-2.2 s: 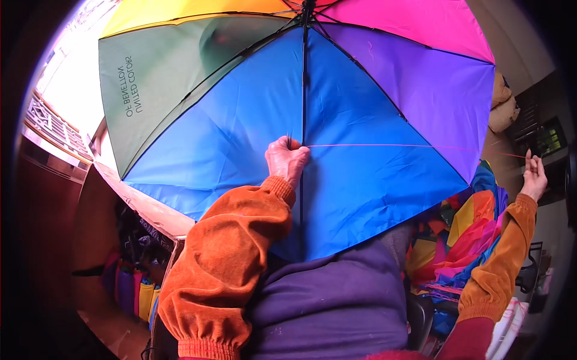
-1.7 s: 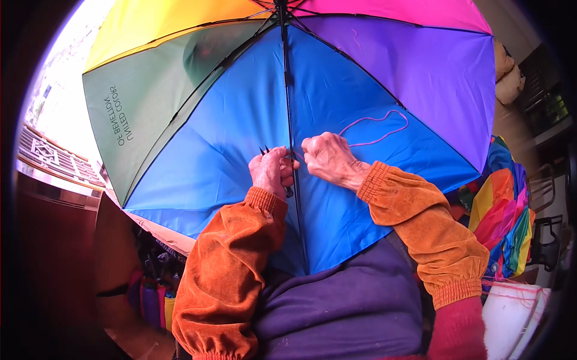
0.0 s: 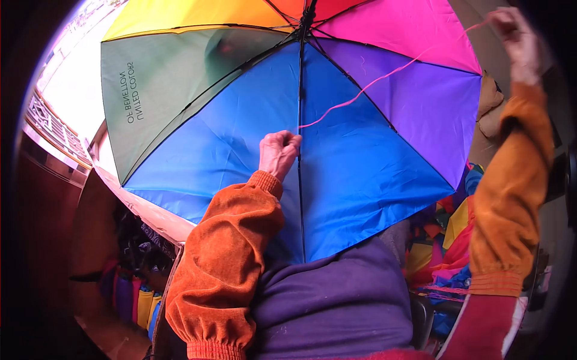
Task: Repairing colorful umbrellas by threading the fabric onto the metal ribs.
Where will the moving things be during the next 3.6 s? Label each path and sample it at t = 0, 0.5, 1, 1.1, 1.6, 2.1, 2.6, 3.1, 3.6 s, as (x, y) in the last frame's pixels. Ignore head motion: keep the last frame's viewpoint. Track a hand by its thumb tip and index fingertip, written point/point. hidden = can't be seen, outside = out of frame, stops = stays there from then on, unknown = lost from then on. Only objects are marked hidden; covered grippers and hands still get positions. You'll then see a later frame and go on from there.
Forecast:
rainbow umbrella: (300, 94) (295, 90) (292, 98) (290, 99) (291, 96) (297, 94) (287, 99) (295, 94) (295, 97)
needle with pink thread: (397, 70) (322, 134) (366, 104) (371, 110) (384, 129) (416, 111) (351, 81) (324, 124) (329, 96)
small black thread snips: (285, 140) (266, 138) (261, 147) (259, 149) (279, 151) (298, 154) (283, 147) (266, 139) (267, 138)
left hand: (300, 140)/(295, 145) (282, 134)/(278, 144) (270, 135)/(267, 140) (264, 135)/(265, 141) (284, 158)/(280, 158) (291, 160)/(291, 155) (289, 142)/(285, 146) (282, 135)/(281, 145) (281, 136)/(277, 143)

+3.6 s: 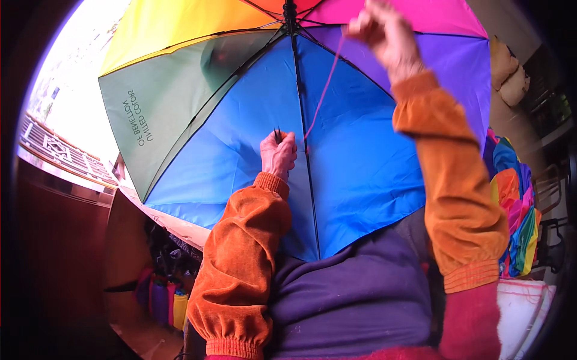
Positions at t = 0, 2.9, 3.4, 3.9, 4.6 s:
needle with pink thread: (326, 87) hidden (266, 63) (263, 64) hidden
small black thread snips: (278, 138) (297, 151) (296, 149) hidden hidden
left hand: (291, 133)/(289, 141) (293, 156)/(293, 150) (294, 154)/(294, 148) (296, 154)/(294, 153) (302, 152)/(298, 152)

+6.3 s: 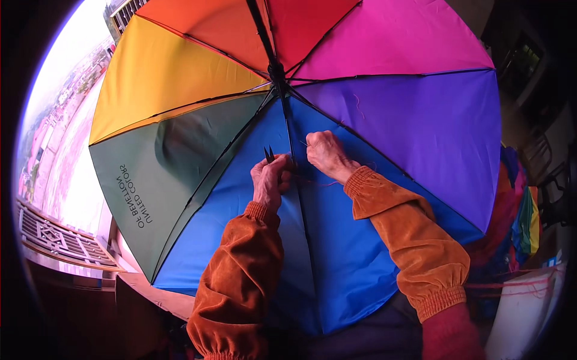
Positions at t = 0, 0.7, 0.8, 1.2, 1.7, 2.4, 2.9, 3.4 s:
rainbow umbrella: (288, 119) (288, 126) (288, 125) (287, 126) (290, 124) (288, 120) (276, 128) (280, 129)
needle with pink thread: (320, 180) (303, 174) (300, 175) (285, 170) (359, 164) (362, 163) (350, 162) (354, 163)
small black thread snips: (270, 157) (252, 160) (239, 160) (235, 158) (274, 148) (274, 150) (277, 152) hidden
left hand: (284, 155)/(287, 158) (267, 153)/(270, 156) (261, 152)/(263, 155) (251, 152)/(253, 159) (287, 146)/(289, 148) stops
right hand: (312, 147)/(312, 148) (301, 156)/(304, 158) (301, 155)/(303, 158) (304, 156)/(306, 158) (304, 158)/(302, 158) (306, 153)/(308, 155) (300, 165)/(309, 165) (307, 164)/(318, 165)

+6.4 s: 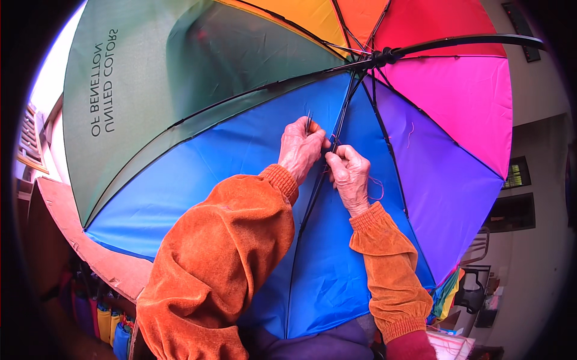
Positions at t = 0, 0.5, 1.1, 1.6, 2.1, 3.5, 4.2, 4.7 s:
rainbow umbrella: (325, 103) (326, 104) (336, 103) (342, 102) (336, 102) (328, 102) (334, 104) (336, 104)
needle with pink thread: (376, 186) (377, 187) (343, 161) (401, 176) (395, 183) (389, 189) (340, 140) (387, 167)
small black thread snips: hidden (310, 126) (311, 126) (301, 116) (308, 128) (301, 125) (316, 129) (317, 133)
right hand: (329, 156)/(335, 161) (330, 156)/(336, 161) (367, 146)/(366, 147) (489, 252)/(489, 251) (345, 148)/(345, 151) (343, 140)/(343, 137) (346, 139)/(346, 140) (465, 209)/(465, 217)

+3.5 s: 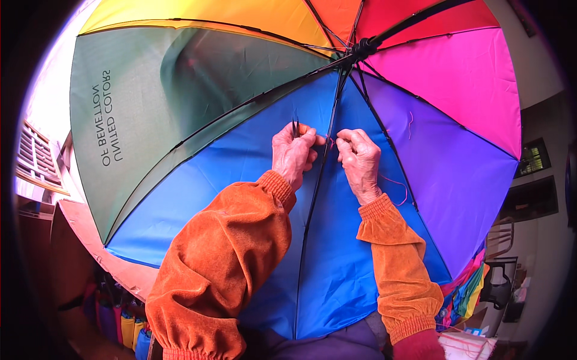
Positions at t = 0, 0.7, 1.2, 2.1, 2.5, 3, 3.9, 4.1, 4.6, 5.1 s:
needle with pink thread: (393, 184) (336, 140) (395, 161) (394, 183) (394, 182) (340, 153) (385, 162) (384, 161) (377, 158) (418, 119)
small black thread snips: (296, 130) (310, 133) (313, 136) (306, 137) (308, 138) (303, 136) (298, 122) (301, 126) (307, 132) (291, 125)
left hand: (313, 130)/(312, 134) (330, 136)/(326, 140) (325, 146)/(314, 143) (321, 140)/(320, 145) (324, 142)/(322, 145) (321, 144)/(320, 145) (321, 127)/(317, 133) (321, 130)/(318, 136) (325, 134)/(322, 140) (307, 115)/(309, 122)
right hand: (341, 140)/(340, 137) (343, 139)/(342, 139) (480, 198)/(481, 207) (340, 148)/(334, 149) (339, 139)/(337, 135) (361, 110)/(359, 116) (338, 146)/(338, 145) (337, 145)/(334, 144) (330, 135)/(333, 131) (525, 126)/(525, 133)

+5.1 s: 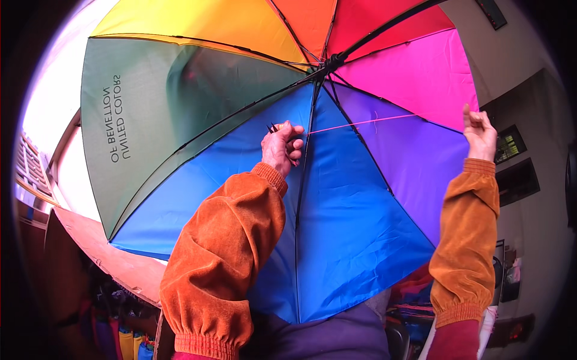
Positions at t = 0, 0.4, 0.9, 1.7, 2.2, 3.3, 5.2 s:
needle with pink thread: (383, 119) (394, 131) (417, 130) (319, 132) (344, 139) (392, 135) (331, 157)
small black thread snips: (275, 131) (295, 134) (291, 132) (285, 128) (288, 130) (289, 130) (292, 136)
left hand: (289, 122)/(291, 128) (297, 132)/(294, 136) (301, 133)/(294, 135) (302, 133)/(299, 139) (305, 136)/(303, 142) stops
right hand: (480, 109)/(480, 115) (495, 130)/(496, 140) (524, 131)/(527, 144) (327, 145)/(328, 147) (315, 144)/(318, 147) (497, 141)/(494, 138) (316, 110)/(313, 119)

